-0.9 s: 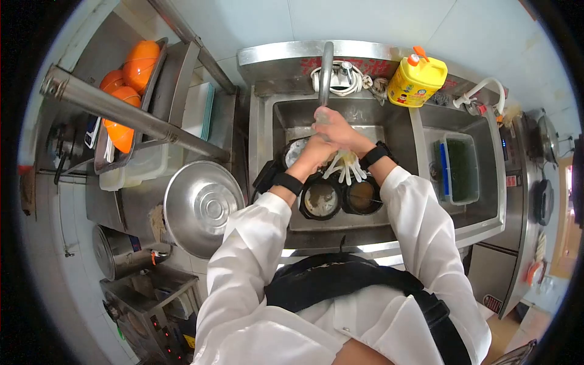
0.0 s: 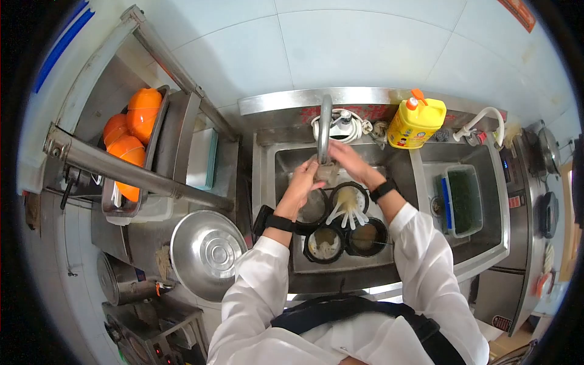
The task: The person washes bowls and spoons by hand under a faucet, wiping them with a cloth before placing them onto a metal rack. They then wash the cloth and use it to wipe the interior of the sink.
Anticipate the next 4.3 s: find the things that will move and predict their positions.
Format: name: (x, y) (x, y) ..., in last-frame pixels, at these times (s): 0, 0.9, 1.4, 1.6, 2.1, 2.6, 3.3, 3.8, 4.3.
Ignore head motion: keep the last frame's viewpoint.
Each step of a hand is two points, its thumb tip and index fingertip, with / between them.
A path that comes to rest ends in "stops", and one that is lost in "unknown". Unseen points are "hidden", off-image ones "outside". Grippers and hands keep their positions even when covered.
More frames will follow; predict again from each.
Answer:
grey dish cloth: (326, 171) (310, 185) (318, 183) (324, 183) (325, 187) (315, 187) (329, 255) (331, 261) (340, 262)
left hand: (318, 163)/(322, 160) (302, 159)/(307, 157) (334, 195)/(329, 176) (326, 192)/(319, 179) (315, 194)/(320, 191) (320, 184)/(323, 184) (327, 242)/(334, 240) (343, 270)/(343, 270) (346, 275)/(340, 263)
right hand: (327, 146)/(320, 143) (322, 177)/(323, 174) (311, 173)/(311, 171) (337, 170)/(334, 167) (332, 169)/(330, 167) (326, 186)/(321, 177) (348, 235)/(329, 216) (326, 265)/(326, 259) (344, 248)/(333, 241)

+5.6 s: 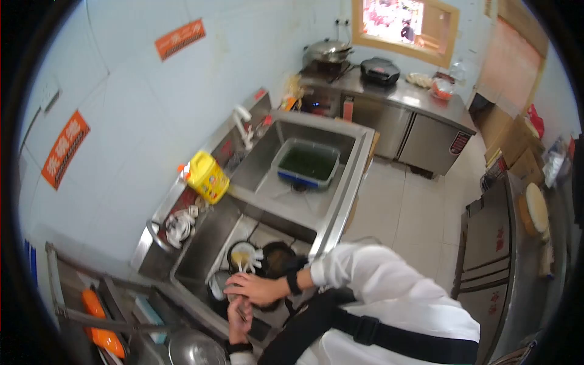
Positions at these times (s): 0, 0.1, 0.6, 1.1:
grey dish cloth: (243, 306) (240, 310) (256, 306) hidden
left hand: (238, 297)/(244, 299) (234, 301)/(242, 304) (266, 308)/(261, 313) (279, 306)/(274, 306)
right hand: (248, 298)/(229, 289) (252, 303)/(233, 304) (259, 305)/(252, 306) (274, 306)/(267, 302)

